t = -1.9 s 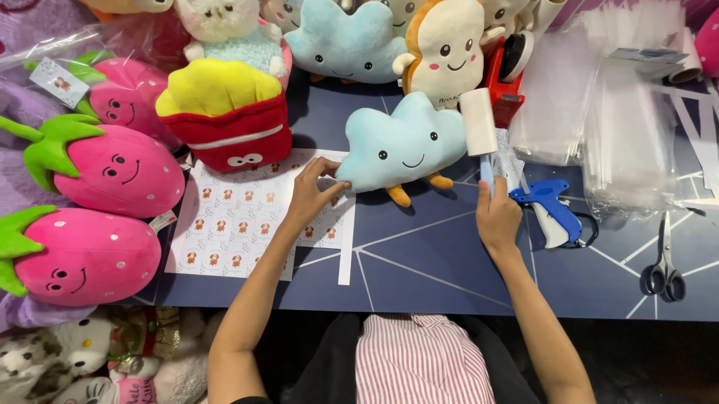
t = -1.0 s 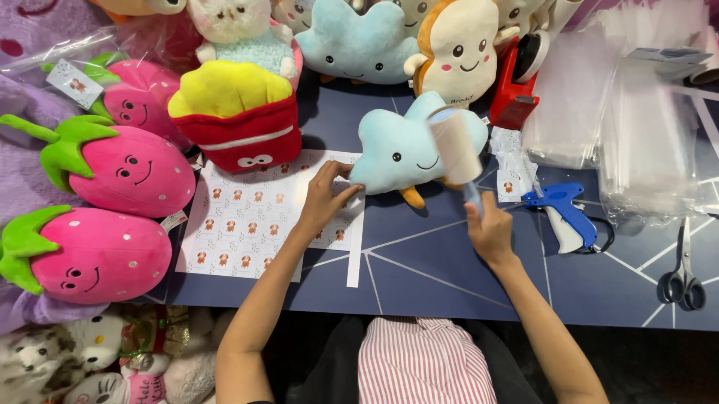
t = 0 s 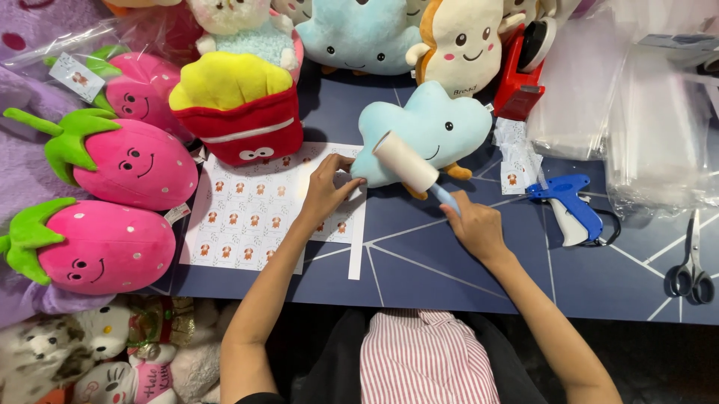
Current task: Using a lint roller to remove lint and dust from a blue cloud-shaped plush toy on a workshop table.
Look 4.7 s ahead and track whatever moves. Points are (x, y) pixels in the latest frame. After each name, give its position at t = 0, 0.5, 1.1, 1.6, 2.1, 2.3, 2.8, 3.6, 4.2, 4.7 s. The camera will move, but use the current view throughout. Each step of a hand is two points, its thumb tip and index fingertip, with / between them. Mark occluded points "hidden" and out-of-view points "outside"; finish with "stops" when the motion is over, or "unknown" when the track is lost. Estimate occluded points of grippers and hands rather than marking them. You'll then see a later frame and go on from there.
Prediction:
lint roller with light blue handle: (418, 173) (474, 146) (506, 132) (448, 153) (464, 145) (464, 144) (467, 149) (465, 146) (463, 149) (495, 135)
left hand: (364, 180)/(353, 162) (363, 180)/(353, 161) (362, 180)/(353, 161) (364, 182)/(353, 163) (362, 178)/(354, 152) (360, 197)/(345, 153) (440, 332)/(453, 316) (362, 191)/(352, 161) (366, 181)/(354, 165) (358, 174)/(348, 159)
right hand: (441, 207)/(455, 205) (482, 193)/(483, 195) (504, 181)/(499, 186) (462, 196)/(472, 197) (473, 189)/(480, 194) (474, 191)/(479, 195) (477, 196)/(482, 195) (476, 191)/(481, 196) (478, 191)/(483, 197) (500, 183)/(499, 187)

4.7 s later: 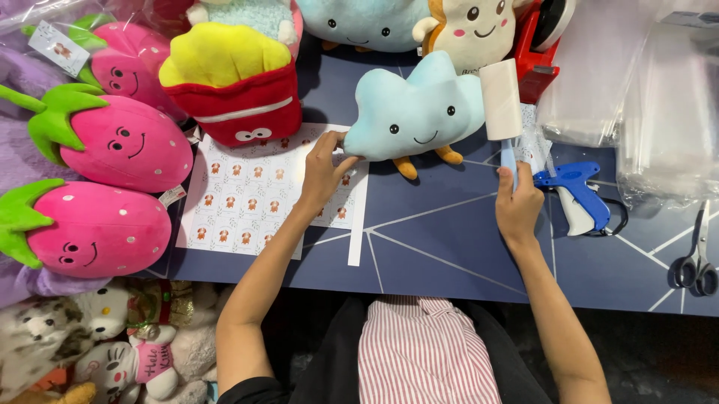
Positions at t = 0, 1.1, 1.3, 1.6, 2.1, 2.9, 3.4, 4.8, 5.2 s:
lint roller with light blue handle: (503, 118) (501, 115) (471, 127) (473, 127) (434, 146) (456, 133) (437, 141) (496, 116) (426, 152)
right hand: (506, 169)/(504, 173) (503, 162)/(506, 167) (480, 174)/(487, 175) (483, 173)/(489, 176) (453, 185)/(467, 183) (466, 177)/(479, 178) (453, 183)/(468, 182) (493, 164)/(503, 170) (446, 189)/(461, 185)

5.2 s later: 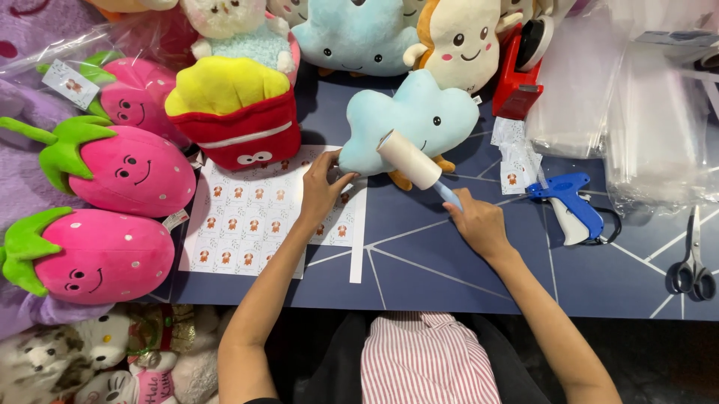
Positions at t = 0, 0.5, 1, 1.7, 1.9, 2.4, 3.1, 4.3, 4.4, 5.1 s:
lint roller with light blue handle: (421, 171) (469, 143) (498, 129) (465, 144) (440, 155) (433, 162) (440, 155) (493, 143) (493, 142) (456, 150)
blue cloud plush toy: (409, 125) (406, 126) (408, 126) (407, 126) (407, 126) (409, 126) (408, 127) (416, 147) (411, 141) (411, 134)
left hand: (360, 173)/(344, 157) (359, 173)/(345, 155) (360, 172)/(345, 153) (359, 174)/(343, 153) (359, 176)/(343, 155) (360, 176)/(343, 159) (358, 176)/(345, 158) (358, 187)/(352, 174) (353, 180)/(346, 169) (359, 177)/(350, 164)
right hand: (443, 205)/(457, 200) (475, 188)/(483, 187) (496, 177)/(503, 179) (471, 188)/(483, 187) (454, 195)/(469, 191) (451, 200)/(464, 196) (455, 195)/(468, 195) (497, 189)/(494, 192) (497, 188)/(495, 191) (466, 192)/(477, 193)

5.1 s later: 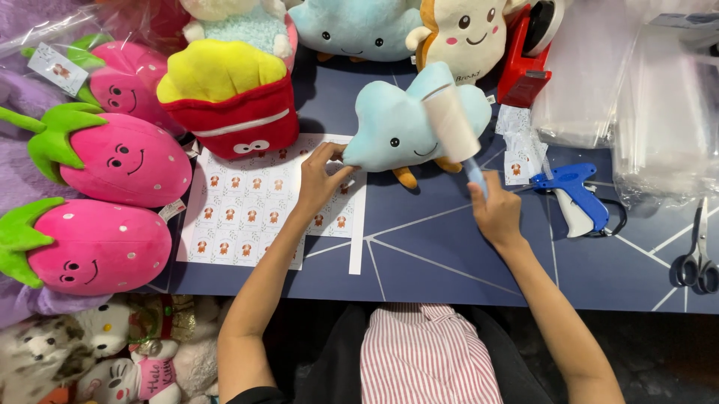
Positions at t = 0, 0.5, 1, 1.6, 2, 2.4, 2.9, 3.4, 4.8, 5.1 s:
lint roller with light blue handle: (460, 139) (475, 131) (504, 119) (485, 126) (500, 120) (455, 141) (475, 135) (461, 138) (463, 133) (470, 134)
right hand: (469, 183)/(480, 184) (479, 178)/(487, 178) (501, 168)/(508, 168) (487, 177)/(494, 174) (496, 170)/(502, 166) (466, 184)/(480, 180) (478, 182)/(486, 179) (470, 184)/(481, 182) (468, 179)/(482, 179) (475, 181)/(484, 181)

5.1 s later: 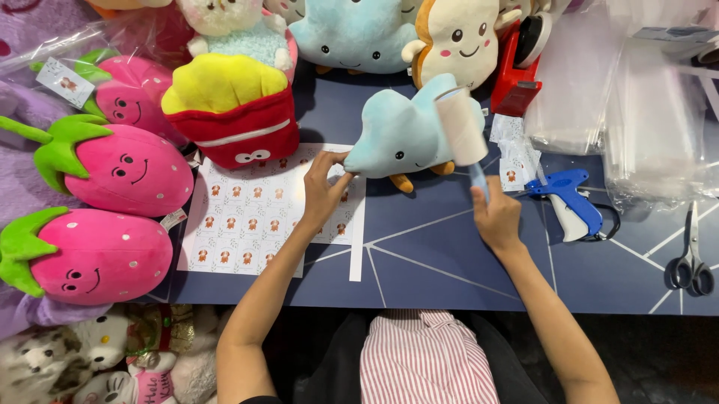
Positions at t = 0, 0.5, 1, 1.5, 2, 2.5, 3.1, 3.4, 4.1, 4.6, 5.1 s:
lint roller with light blue handle: (466, 143) (491, 131) (486, 121) (463, 124) (456, 126) (466, 121) (448, 133) (452, 126) (451, 128) (447, 127) (456, 122)
right hand: (472, 188)/(481, 188) (495, 179)/(493, 181) (497, 172)/(497, 169) (475, 178)/(484, 174) (472, 177)/(481, 178) (476, 172)/(485, 174) (471, 178)/(458, 197) (467, 175)/(479, 184) (465, 177)/(477, 192) (459, 177)/(472, 186) (471, 172)/(486, 180)

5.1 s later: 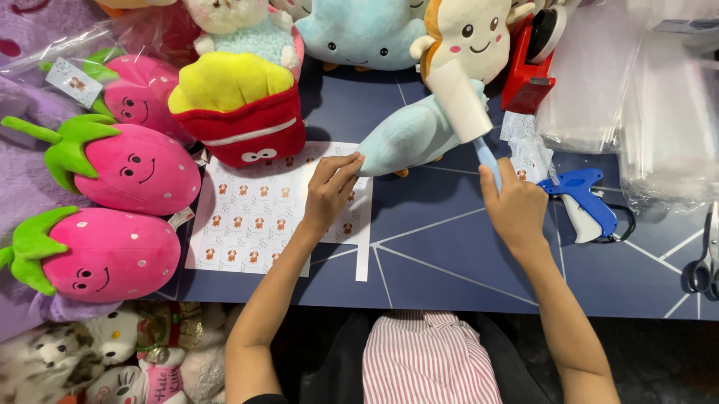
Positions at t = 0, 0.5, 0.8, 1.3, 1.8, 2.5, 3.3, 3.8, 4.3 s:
lint roller with light blue handle: (466, 119) (460, 125) (458, 127) (475, 113) (474, 115) (449, 127) (484, 119) stops
blue cloud plush toy: (418, 131) (416, 133) (417, 133) (419, 130) (420, 131) (433, 130) (425, 133) stops
left hand: (357, 170)/(364, 160) (356, 170)/(361, 160) (356, 168)/(360, 159) (355, 169)/(360, 159) (356, 169)/(360, 157) (414, 142)/(397, 118) (406, 148)/(400, 135) (391, 154)/(384, 144) (395, 150)/(390, 136)
right hand: (481, 171)/(497, 179) (473, 176)/(490, 185) (472, 178)/(489, 184) (486, 167)/(502, 175) (483, 170)/(498, 175) (467, 177)/(485, 182) (503, 170)/(498, 191) stops

